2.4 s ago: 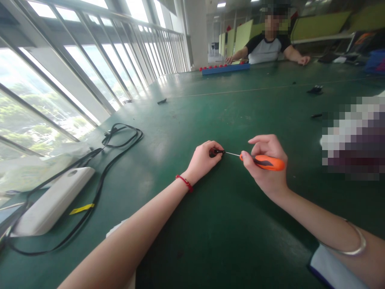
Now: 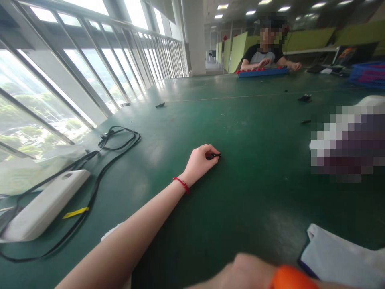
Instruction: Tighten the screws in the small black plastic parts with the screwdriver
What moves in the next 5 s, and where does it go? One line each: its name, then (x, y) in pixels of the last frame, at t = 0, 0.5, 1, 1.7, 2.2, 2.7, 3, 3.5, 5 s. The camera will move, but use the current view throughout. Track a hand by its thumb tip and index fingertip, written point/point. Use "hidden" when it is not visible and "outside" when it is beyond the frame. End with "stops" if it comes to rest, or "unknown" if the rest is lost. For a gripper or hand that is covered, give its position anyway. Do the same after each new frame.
orange and black screwdriver: hidden hidden (257, 201) (259, 158) (260, 159) (261, 159) (258, 154) (256, 153) (251, 155)

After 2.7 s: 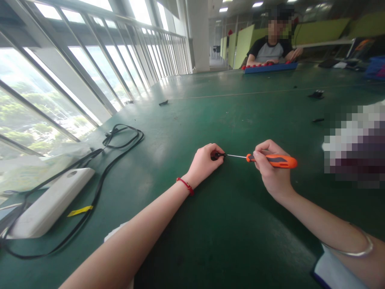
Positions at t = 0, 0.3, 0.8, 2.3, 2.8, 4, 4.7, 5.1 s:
orange and black screwdriver: (269, 161) (267, 155) (265, 155) (260, 157) (262, 168) (263, 168) (265, 154) (265, 154)
right hand: (254, 152)/(257, 159) (249, 154)/(258, 149) (247, 156)/(258, 145) (246, 160)/(256, 146) (244, 160)/(253, 147) (243, 160)/(250, 149) (245, 156)/(255, 145) (245, 158)/(254, 147)

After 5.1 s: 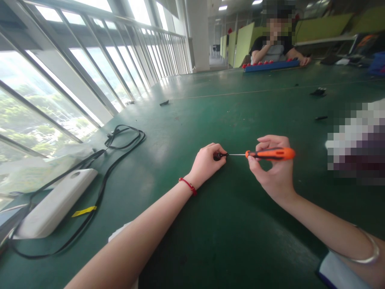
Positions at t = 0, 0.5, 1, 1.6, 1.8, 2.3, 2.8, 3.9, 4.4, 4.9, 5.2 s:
orange and black screwdriver: (268, 153) (267, 164) (266, 162) (267, 162) (267, 153) (267, 162) (269, 164) (261, 152) (270, 153) (268, 159) (267, 153)
right hand: (247, 158)/(256, 146) (245, 157)/(251, 153) (247, 157)/(253, 151) (248, 155)/(253, 150) (248, 156)/(256, 147) (246, 158)/(255, 146) (246, 155)/(249, 156) (251, 152)/(253, 146) (253, 152)/(256, 154) (250, 153)/(254, 157) (248, 156)/(258, 145)

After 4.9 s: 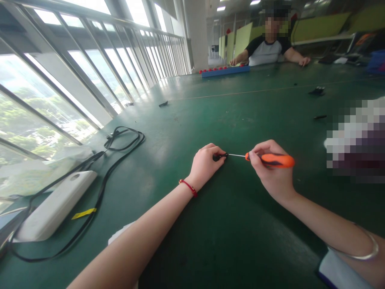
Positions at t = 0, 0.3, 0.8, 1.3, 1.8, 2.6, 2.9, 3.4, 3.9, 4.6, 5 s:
orange and black screwdriver: (267, 159) (266, 153) (266, 164) (265, 166) (260, 159) (258, 158) (262, 170) (262, 159) (264, 169) (261, 160) (259, 159)
right hand: (249, 153)/(253, 157) (247, 156)/(256, 145) (246, 156)/(253, 150) (245, 157)/(249, 153) (245, 160)/(251, 150) (244, 163)/(251, 148) (243, 162)/(246, 155) (245, 161)/(252, 147) (243, 162)/(248, 151) (245, 161)/(251, 150) (244, 162)/(252, 148)

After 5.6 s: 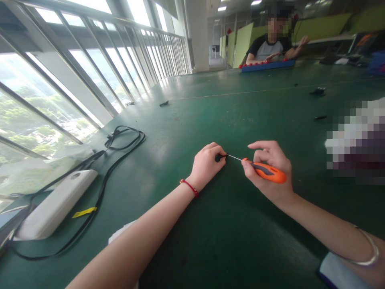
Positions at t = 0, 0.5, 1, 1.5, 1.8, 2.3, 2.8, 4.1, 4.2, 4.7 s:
orange and black screwdriver: (261, 169) (261, 168) (258, 158) (261, 168) (261, 168) (258, 165) (262, 166) (253, 151) (252, 152) (246, 156)
left hand: (223, 158)/(226, 159) (221, 157)/(224, 158) (221, 158)/(224, 159) (221, 158)/(224, 159) (221, 158)/(224, 159) (222, 158)/(224, 159) (222, 158)/(224, 159) (227, 157)/(228, 156) (227, 155)/(228, 155) (232, 158)/(232, 157)
right hand: (242, 163)/(248, 152) (244, 161)/(247, 155) (245, 162)/(251, 147) (243, 162)/(246, 159) (244, 162)/(247, 154) (245, 162)/(248, 152) (246, 162)/(252, 147) (242, 154)/(241, 151) (242, 154)/(240, 151) (237, 159)/(235, 156)

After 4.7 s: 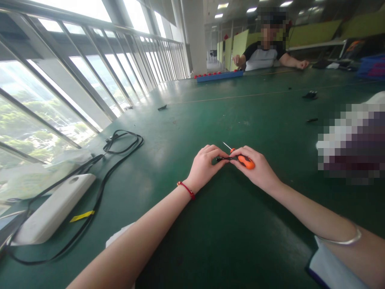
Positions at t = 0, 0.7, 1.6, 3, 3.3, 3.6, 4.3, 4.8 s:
orange and black screwdriver: (241, 158) (245, 155) (243, 156) (334, 165) (353, 168) (354, 176) (305, 170) (253, 159)
small black plastic part: (224, 159) (223, 161) (128, 160) (122, 167) (123, 169) (124, 168) (185, 160) (222, 160)
left hand: (228, 160)/(228, 160) (223, 163)/(224, 163) (135, 162)/(133, 161) (125, 170)/(122, 170) (125, 171)/(122, 171) (125, 171)/(123, 170) (185, 164)/(185, 162) (223, 162)/(226, 161)
right hand: (233, 162)/(230, 159) (237, 157)/(235, 155) (236, 161)/(233, 158) (313, 169)/(310, 160) (333, 172)/(332, 163) (329, 175)/(328, 170) (287, 170)/(286, 166) (245, 161)/(243, 155)

